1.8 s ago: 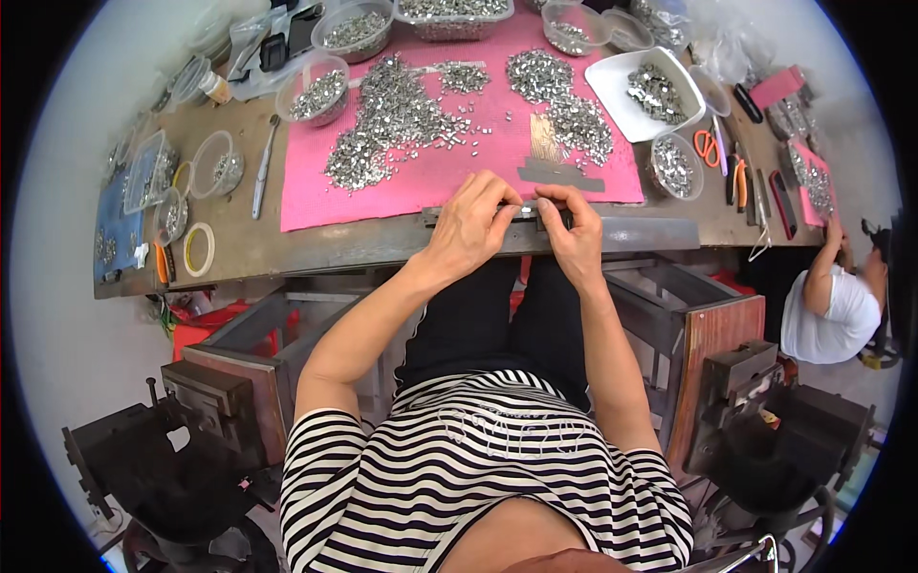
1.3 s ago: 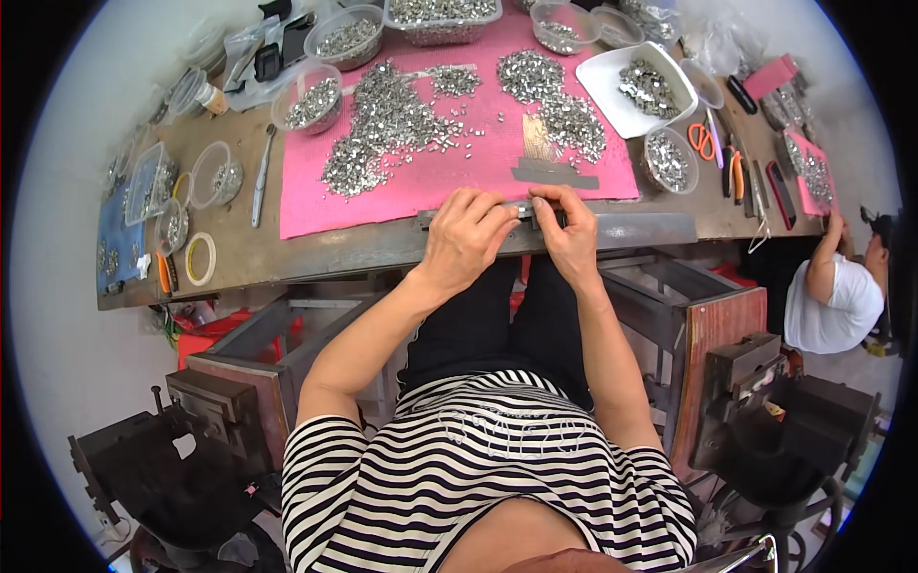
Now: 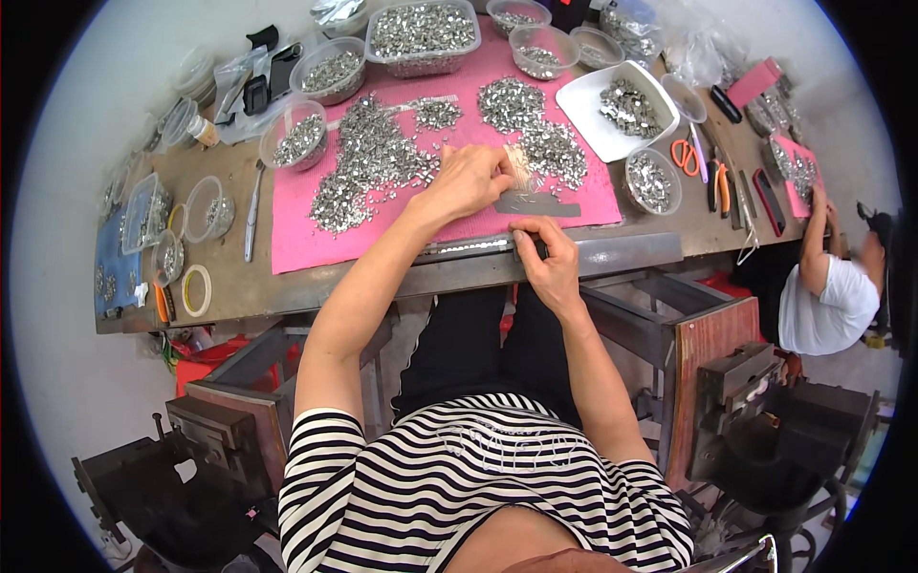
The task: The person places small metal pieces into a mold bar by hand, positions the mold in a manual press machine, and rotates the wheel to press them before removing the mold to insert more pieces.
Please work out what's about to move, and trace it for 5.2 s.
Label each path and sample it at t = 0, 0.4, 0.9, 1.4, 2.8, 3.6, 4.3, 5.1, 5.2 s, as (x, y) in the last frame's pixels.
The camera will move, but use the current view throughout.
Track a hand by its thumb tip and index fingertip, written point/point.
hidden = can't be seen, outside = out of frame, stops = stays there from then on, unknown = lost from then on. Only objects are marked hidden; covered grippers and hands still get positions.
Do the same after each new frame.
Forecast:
left hand: (513, 186)/(505, 182) (512, 207)/(509, 203) (488, 198)/(487, 185) (479, 239)/(477, 234) (479, 251)/(482, 234) stops
right hand: (520, 232)/(516, 224) (519, 232)/(516, 226) (541, 202)/(538, 194) (521, 201)/(518, 196) (503, 246)/(503, 236) (533, 193)/(533, 187) (525, 197)/(520, 192) (522, 198)/(529, 193) (525, 193)/(532, 189)

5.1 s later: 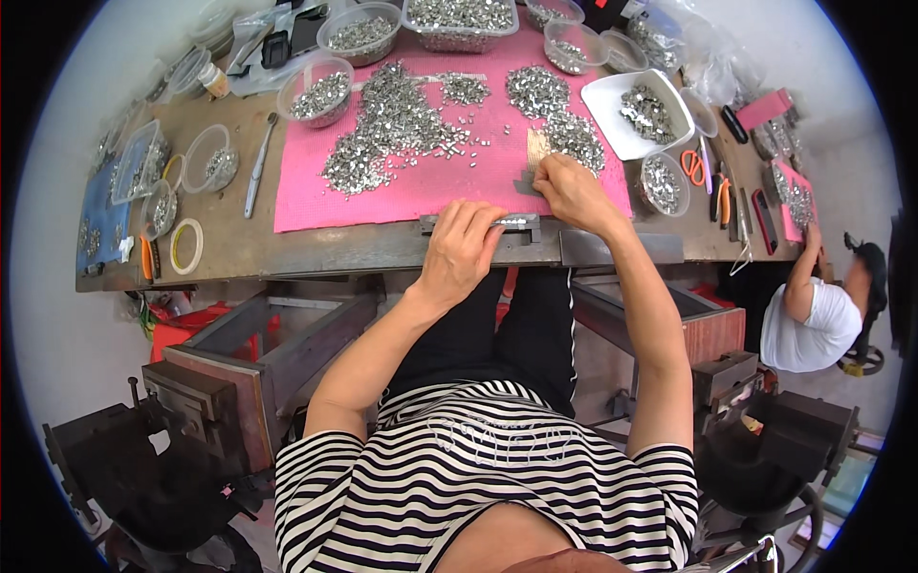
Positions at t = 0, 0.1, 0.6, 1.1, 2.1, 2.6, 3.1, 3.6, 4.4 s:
dark hinged steel mold bar: (491, 225) (490, 225) (490, 224) (495, 224) (487, 221) (585, 241) (719, 386) (718, 384) (728, 390)
large black spoked press wheel: (752, 523) (752, 523) (752, 523) (752, 523) (752, 523) (752, 523) (752, 523) (752, 523) (750, 550)
strip of small silver metal links: (509, 221) (509, 221) (507, 221) (500, 222) (491, 220) (589, 241) (720, 384) (717, 385) (736, 387)
left hand: (497, 229)/(500, 212) (495, 229)/(500, 213) (496, 229)/(501, 211) (495, 228)/(500, 206) (476, 235)/(466, 198) (531, 222)/(541, 197) (728, 349)/(738, 347) (728, 374)/(737, 364) (694, 422)/(732, 388)
right hand: (538, 184)/(544, 179) (541, 179)/(548, 176) (541, 188)/(541, 183) (516, 217)/(519, 215) (531, 242)/(535, 205) (609, 293)/(637, 265) (690, 410)/(706, 424) (707, 529)/(713, 544) unknown

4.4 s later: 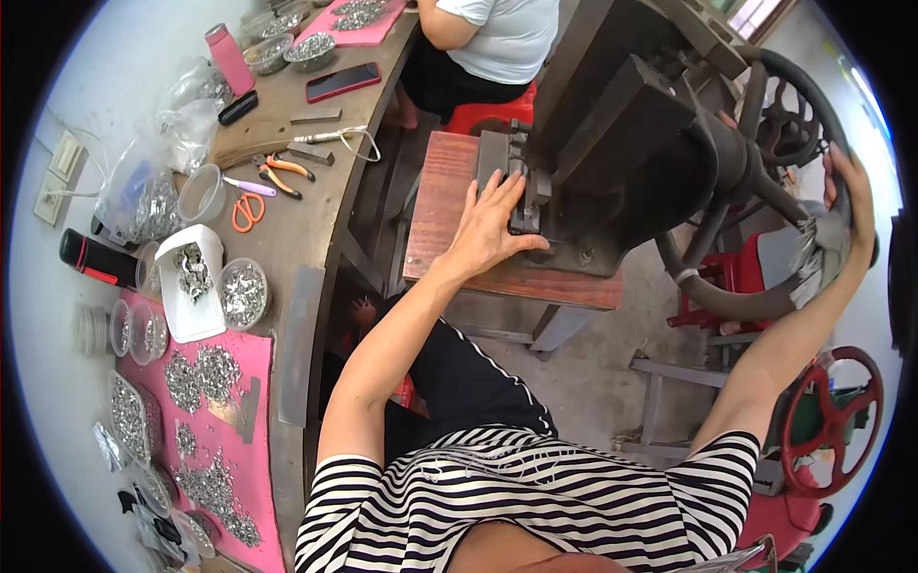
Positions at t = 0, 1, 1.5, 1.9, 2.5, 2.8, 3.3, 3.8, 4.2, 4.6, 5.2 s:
dark hinged steel mold bar: (516, 186) (505, 185) (503, 190) (520, 195) (348, 346) (305, 425) (289, 434) (282, 451) stops
large black spoked press wheel: (763, 179) (744, 172) (744, 166) (752, 176) (704, 229) stops
strip of small silver metal links: (516, 172) (508, 184) (504, 190) (449, 245) (341, 360) (297, 437) hidden hidden hidden hidden (267, 458)
left hand: (542, 248)/(518, 177) (538, 244)/(511, 173) (492, 147)/(497, 109) (518, 213)/(519, 182) (344, 384)/(321, 378) (305, 455)/(287, 456) (285, 463)/(269, 459) (293, 522)/(274, 520) (297, 516)/(296, 504) (292, 465)/(258, 474) (291, 464)/(257, 478)
right hand: (831, 139)/(828, 159) (827, 145)/(826, 145) (839, 146)/(860, 131) (849, 141)/(856, 123) (375, 331)/(355, 307) (314, 400)/(294, 393) (296, 425)/(261, 410) (291, 425)/(262, 406) (290, 426)/(263, 410) (277, 421)/(258, 412) (261, 420)/(248, 429)

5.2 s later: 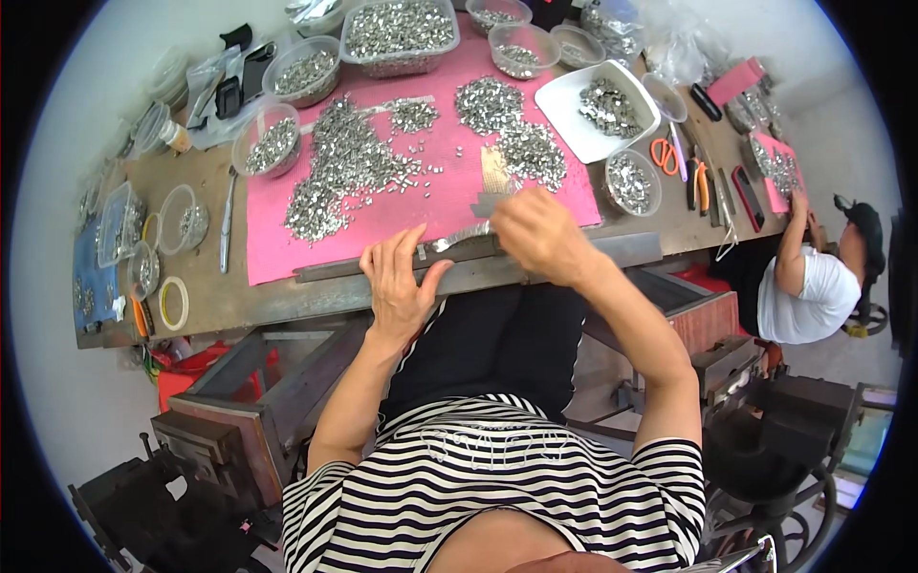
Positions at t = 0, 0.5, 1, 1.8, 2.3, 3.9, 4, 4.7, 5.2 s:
left hand: (448, 261)/(422, 224) (518, 191)/(528, 173) (527, 189)/(528, 183) (474, 242)/(472, 237) (474, 239)/(476, 232) (508, 194)/(508, 190) (499, 197)/(498, 194) (458, 241)/(462, 234) (470, 245)/(470, 238)
right hand: (512, 223)/(503, 211) (552, 199)/(550, 191) (550, 196)/(543, 186) (548, 197)/(549, 192) (555, 208)/(559, 203) (557, 212)/(561, 207) (556, 213)/(560, 208) (488, 244)/(487, 234) (540, 216)/(542, 209)

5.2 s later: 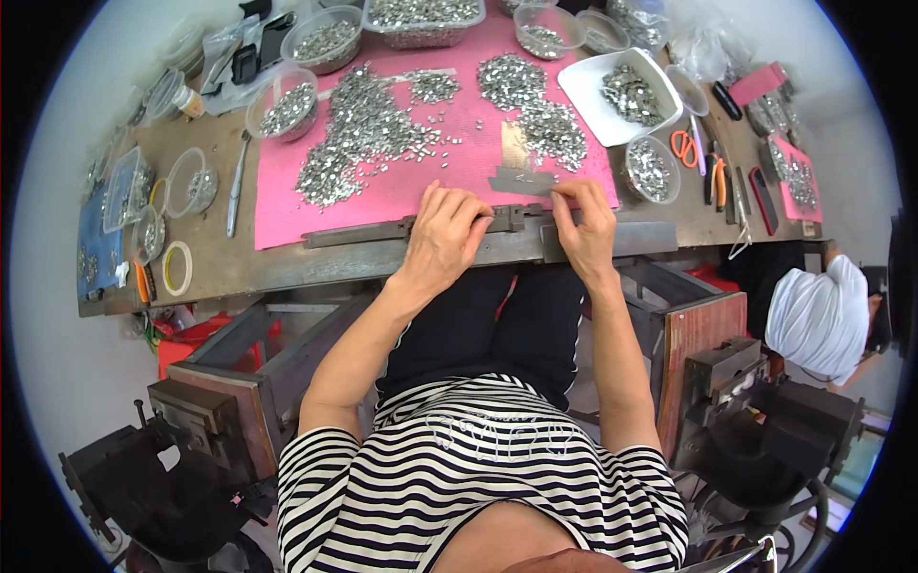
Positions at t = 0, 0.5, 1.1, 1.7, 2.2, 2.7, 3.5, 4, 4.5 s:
left hand: (485, 220)/(485, 212) (487, 217)/(485, 211) (477, 218)/(477, 210) (460, 217)/(469, 210) (449, 221)/(467, 212) (450, 220)/(467, 213) (453, 212)/(461, 203) (453, 218)/(463, 208) (369, 178)/(369, 171)
right hand: (557, 196)/(560, 188) (558, 179)/(563, 175) (569, 175)/(571, 171) (572, 184)/(571, 179) (568, 189)/(570, 183) (568, 186)/(569, 182) (568, 184)/(572, 180) (654, 173)/(658, 173) (650, 160)/(651, 155)

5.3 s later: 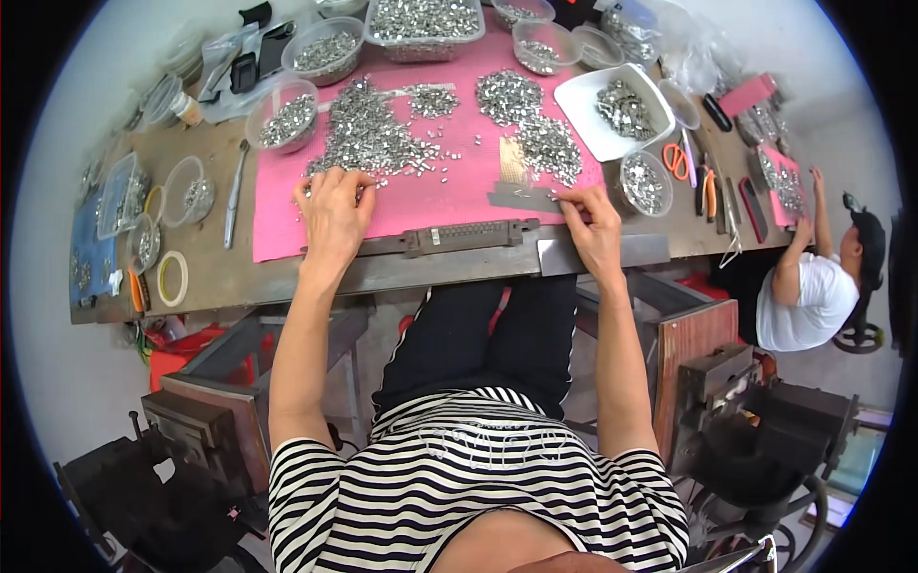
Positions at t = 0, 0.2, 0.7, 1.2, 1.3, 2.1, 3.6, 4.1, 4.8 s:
dark hinged steel mold bar: (465, 236) (465, 236) (465, 236) (465, 236) (465, 236) (465, 236) (459, 239) (443, 239) (443, 239)
left hand: (367, 189)/(365, 186) (371, 189)/(369, 187) (440, 236)/(438, 231) (390, 208)/(383, 175) (395, 212)/(386, 181) (378, 203)/(380, 197) (390, 204)/(381, 173) (368, 209)/(366, 202) (388, 200)/(385, 196)
right hand: (564, 202)/(564, 195) (560, 201)/(560, 192) (561, 201)/(565, 197) (564, 202)/(569, 200) (564, 201)/(568, 199) (568, 203)/(569, 200) (498, 232)/(512, 217) (421, 183)/(420, 176) (440, 185)/(443, 182)

